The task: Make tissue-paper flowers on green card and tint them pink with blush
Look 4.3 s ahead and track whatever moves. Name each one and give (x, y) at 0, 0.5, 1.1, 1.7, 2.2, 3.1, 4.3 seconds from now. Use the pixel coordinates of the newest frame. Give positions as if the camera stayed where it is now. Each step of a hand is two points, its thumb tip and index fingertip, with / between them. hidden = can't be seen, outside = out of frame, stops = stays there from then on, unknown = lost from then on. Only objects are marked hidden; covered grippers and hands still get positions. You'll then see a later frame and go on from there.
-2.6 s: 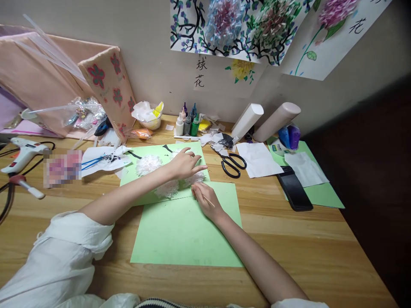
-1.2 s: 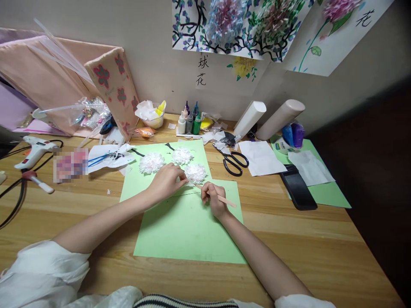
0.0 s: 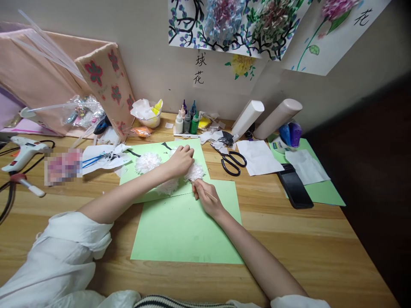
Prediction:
thin wooden stick: (205, 193) (205, 196) (205, 195) (209, 196) (205, 195) (208, 193) (196, 198)
left hand: (189, 163)/(189, 165) (189, 159)/(189, 164) (191, 158)/(189, 163) (190, 159)/(188, 163) (191, 159)/(188, 163) (181, 206)/(188, 204) (181, 209)/(188, 204)
right hand: (197, 182)/(194, 194) (195, 183)/(194, 195) (195, 183)/(194, 195) (201, 183)/(197, 196) (195, 183)/(194, 194) (199, 187)/(200, 183) (191, 191)/(185, 191)

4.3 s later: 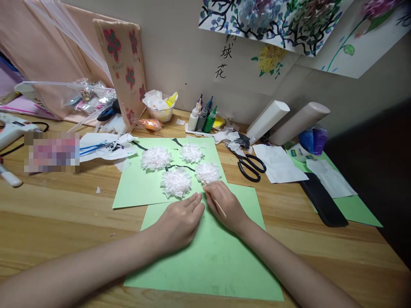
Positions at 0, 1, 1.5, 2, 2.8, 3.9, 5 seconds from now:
thin wooden stick: (215, 202) (219, 198) (238, 203) (241, 138) (258, 151) (231, 165) (223, 192)
small white tissue square: hidden hidden hidden hidden (231, 154) (223, 163) (230, 167)
right hand: (208, 194)/(201, 192) (210, 193)/(203, 191) (227, 194)/(216, 195) (236, 140)/(231, 139) (242, 149)/(250, 151) (223, 167)/(225, 168) (210, 185)/(219, 190)

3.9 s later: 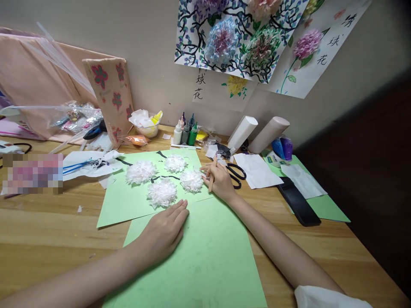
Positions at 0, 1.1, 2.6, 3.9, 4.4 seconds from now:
thin wooden stick: (213, 175) (204, 202) (211, 212) (214, 209) (209, 210)
left hand: (179, 223)/(190, 214) (180, 223)/(189, 215) (182, 225)/(195, 205) stops
right hand: (206, 177)/(207, 178) (192, 195)/(200, 200) (206, 203)/(200, 208) (206, 200)/(203, 208) (199, 200)/(197, 207)

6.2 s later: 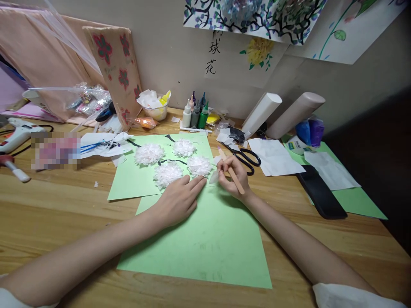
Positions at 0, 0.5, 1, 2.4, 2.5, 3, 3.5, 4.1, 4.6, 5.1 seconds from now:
thin wooden stick: (231, 172) (215, 178) (215, 177) (222, 195) (222, 194) (224, 186) (222, 193) (215, 192) (215, 193) (231, 204)
small white tissue square: (214, 177) (204, 184) (203, 182) (203, 181) (203, 181) (204, 178) hidden hidden hidden hidden
left hand: (195, 197)/(207, 182) (189, 189)/(203, 174) (193, 194)/(200, 188) (195, 195)/(199, 194) (195, 196)/(199, 194) (193, 200)/(202, 191) (194, 199)/(202, 190) (192, 201)/(201, 194) (192, 201)/(199, 196) (191, 202)/(201, 193)
right hand: (219, 174)/(227, 172) (211, 182)/(211, 183) (210, 179)/(209, 178) (210, 184)/(212, 194) (210, 183)/(212, 193) (212, 177)/(214, 189) (209, 183)/(211, 193) (204, 183)/(208, 191) (203, 184)/(207, 191) (215, 187)/(215, 196)

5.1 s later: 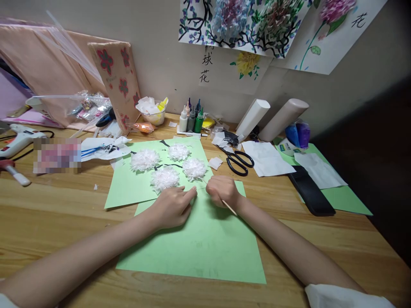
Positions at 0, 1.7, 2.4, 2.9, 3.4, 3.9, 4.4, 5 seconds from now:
thin wooden stick: (225, 203) (226, 167) (228, 166) (223, 161) (226, 158) (223, 161) (218, 161) (209, 157)
right hand: (209, 187)/(210, 196) (220, 160)/(215, 173) (219, 156)/(214, 163) (218, 152)/(213, 156) (221, 151)/(216, 155) (219, 157)/(214, 156) (216, 161)/(212, 153) (207, 157)/(200, 153)

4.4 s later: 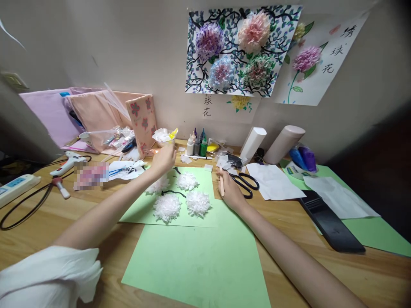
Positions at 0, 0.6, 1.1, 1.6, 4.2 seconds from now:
thin wooden stick: (222, 183) (213, 179) (218, 175) hidden hidden
green card with white tissue flowers: (171, 194) (172, 195) (178, 197) (185, 196) (177, 208)
left hand: (174, 152)/(174, 152) (140, 199)/(134, 193) (149, 201)/(139, 191) (145, 191)/(146, 182) (152, 196)/(151, 191)
right hand: (220, 183)/(216, 175) (211, 179)/(205, 175) (213, 175)/(212, 172) (214, 169)/(219, 170) (223, 180)/(221, 183)

